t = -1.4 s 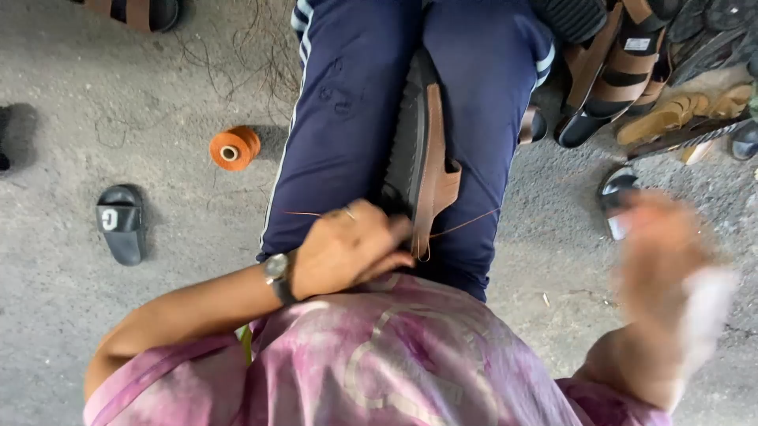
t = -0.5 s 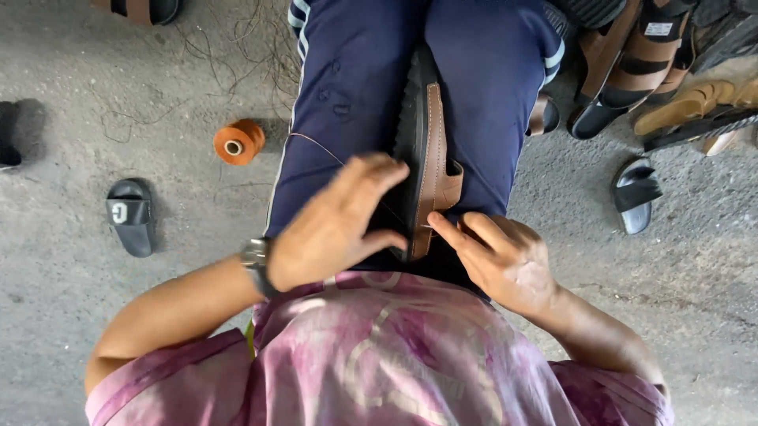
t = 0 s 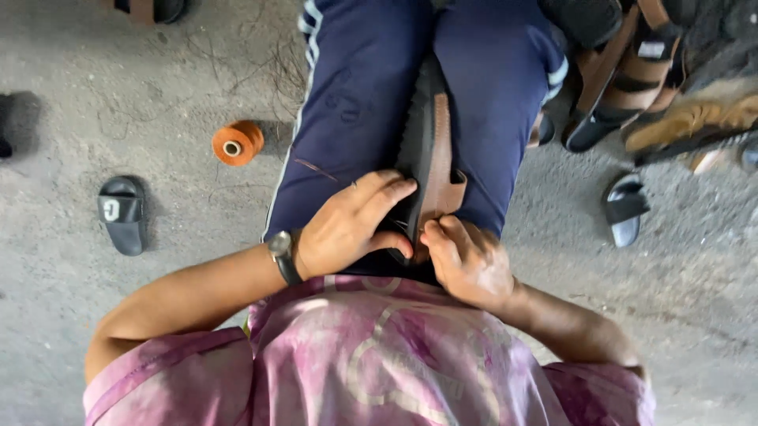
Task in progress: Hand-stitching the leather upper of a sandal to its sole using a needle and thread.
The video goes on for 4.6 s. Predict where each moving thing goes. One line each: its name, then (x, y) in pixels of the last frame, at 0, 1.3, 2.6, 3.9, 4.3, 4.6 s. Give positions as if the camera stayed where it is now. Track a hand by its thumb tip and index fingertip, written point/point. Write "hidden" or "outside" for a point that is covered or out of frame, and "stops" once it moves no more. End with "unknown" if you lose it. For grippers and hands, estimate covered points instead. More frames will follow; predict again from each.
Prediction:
stitching awl needle: (422, 233) (484, 250) (427, 224) hidden (459, 249) (453, 232)
length of orange thread: (326, 174) (438, 239) (326, 168) (448, 218) (432, 238) (399, 168)
left hand: (416, 251)/(414, 185) (411, 250)/(385, 227) (414, 239)/(405, 192) (409, 254)/(414, 241) (404, 212)/(426, 231) (394, 65)/(389, 125)
right hand: (431, 238)/(425, 220) (517, 277)/(512, 253) (431, 230)/(430, 213) (665, 218)/(632, 211) (459, 261)/(447, 246) (449, 235)/(433, 222)

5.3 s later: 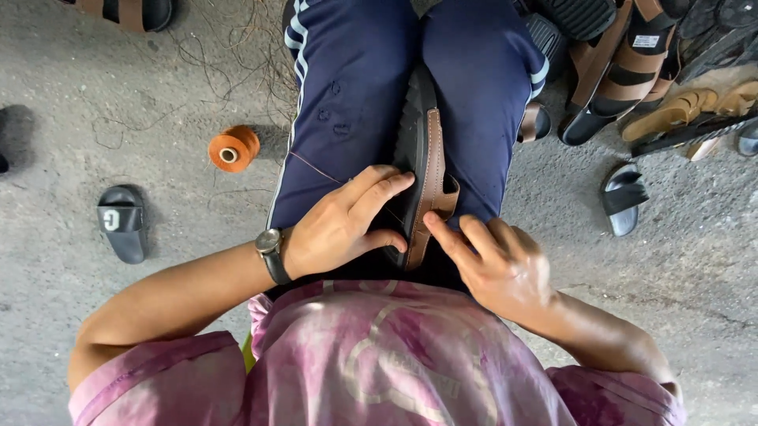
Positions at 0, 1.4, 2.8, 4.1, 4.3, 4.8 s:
stitching awl needle: (436, 226) hidden (429, 215) hidden (458, 227) (447, 230)
length of orange thread: (320, 172) (457, 233) (325, 159) (456, 231) (435, 224) (379, 147)
left hand: (408, 249)/(414, 174) (424, 266)/(412, 247) (415, 234)/(417, 170) (423, 263)/(416, 230) (409, 230)/(414, 244) (361, 55)/(338, 73)

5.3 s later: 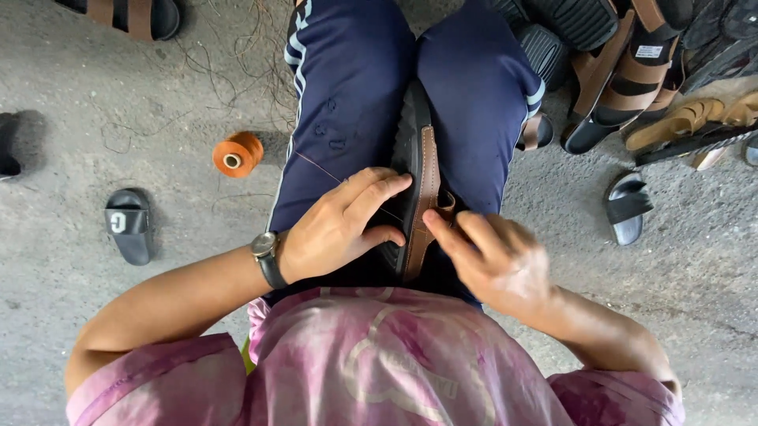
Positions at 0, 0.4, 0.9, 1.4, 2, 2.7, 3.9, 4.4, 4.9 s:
stitching awl needle: (431, 225) (423, 229) (455, 244) (449, 237) (442, 229) (432, 218) hidden hidden hidden
length of orange thread: (322, 170) (407, 240) (448, 239) (452, 229) (398, 165) (324, 159) (309, 204) (456, 227) (405, 179)
left hand: (408, 240)/(410, 178) (397, 242)/(377, 242) (417, 242)/(438, 234) (393, 255)/(395, 249) (404, 48)/(393, 125) (409, 233)/(410, 172) (422, 233)/(440, 221) (418, 261)/(407, 234) (419, 127)/(430, 171)
right hand: (461, 234)/(433, 219) (427, 236)/(431, 218) (487, 266)/(447, 248) (678, 197)/(712, 244) (443, 233)/(428, 224) (465, 220)/(429, 205) (482, 263)/(493, 230) (711, 227)/(673, 240) (458, 237)/(443, 226)

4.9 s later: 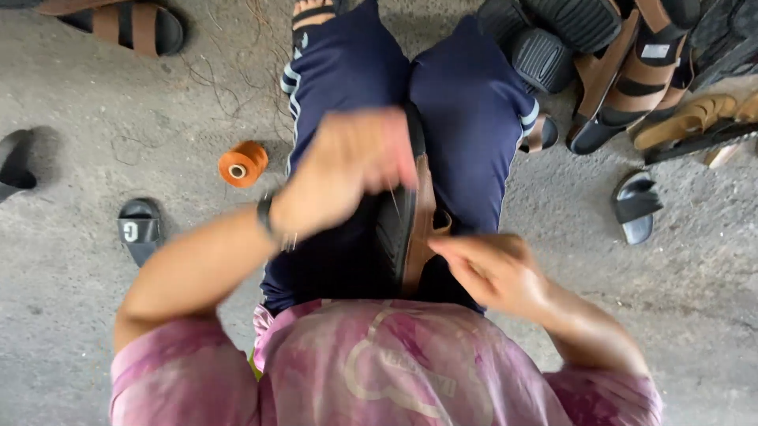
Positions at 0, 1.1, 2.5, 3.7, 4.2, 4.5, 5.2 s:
stitching awl needle: hidden (429, 231) (423, 230) hidden (447, 246) (458, 259) (449, 244)
length of orange thread: (396, 204) (391, 239) (394, 231) (461, 246) (438, 246) (325, 213) (461, 228)
left hand: (407, 154)/(420, 195) (401, 254)/(367, 247) (396, 236)/(378, 207) (447, 303)/(444, 222) (431, 275)/(423, 269) (436, 265)/(445, 239) (409, 270)/(390, 235)
right hand: (453, 253)/(438, 243) (439, 244)/(428, 222) (429, 236)/(432, 220) (523, 307)/(519, 306) (460, 258)/(456, 239) (458, 259)/(460, 253) unknown

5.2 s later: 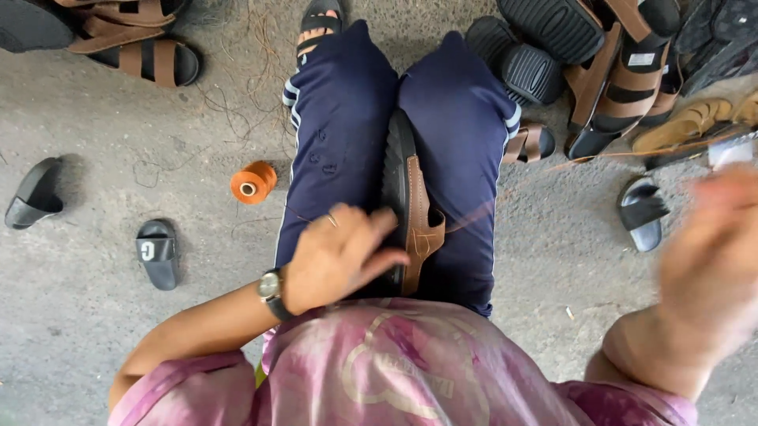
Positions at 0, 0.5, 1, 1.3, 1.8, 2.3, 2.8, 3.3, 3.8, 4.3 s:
stitching awl needle: (446, 242) (437, 230) (425, 216) (426, 216) (436, 222) (448, 228) (453, 247) (454, 247) (455, 248) hidden
length of orange thread: (456, 225) (387, 173) (390, 210) (390, 210) (398, 218) (438, 225) (440, 224) (443, 222) (440, 208) (394, 175)
left hand: (408, 267)/(389, 233) (391, 110)/(397, 158) (403, 240)/(396, 186) (409, 236)/(402, 185) (387, 220)/(392, 217) (414, 244)/(423, 240) (408, 246)/(417, 240) (413, 264)/(397, 238) (405, 189)/(431, 214) (398, 119)/(396, 174)

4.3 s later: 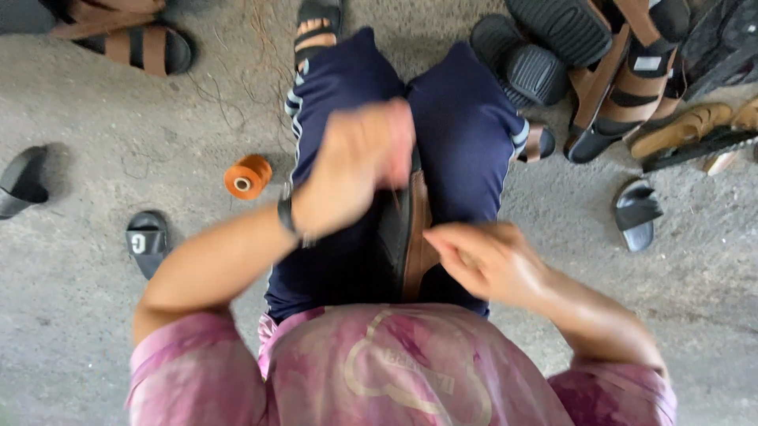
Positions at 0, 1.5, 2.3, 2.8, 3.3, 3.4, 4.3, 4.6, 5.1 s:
brown leather sandal with black sole: (409, 219) (408, 204) (407, 207) (409, 210) (412, 218) (413, 216) (410, 195) stops
stitching awl needle: hidden (436, 236) (457, 268) (449, 241) (464, 247) (467, 248) (429, 210) (427, 209) (433, 225)
length of orange thread: (397, 201) (306, 221) (445, 257) (426, 242) (443, 236) (433, 241) (465, 164) (465, 164) (403, 213)
left hand: (402, 146)/(399, 199) (409, 246)/(398, 230) (419, 258)/(415, 252) (431, 245)/(418, 263) (403, 257)/(376, 237) (389, 245)/(365, 252) (406, 232)/(398, 178) (415, 229)/(406, 178) (399, 226)/(394, 202)
right hand: (446, 255)/(435, 251) (447, 241)/(430, 224) (496, 259)/(485, 256) (471, 244)/(469, 242) (594, 226)/(588, 198) (481, 268)/(481, 201) (463, 213)/(424, 195) (449, 225)/(426, 202) (434, 229)/(436, 207)

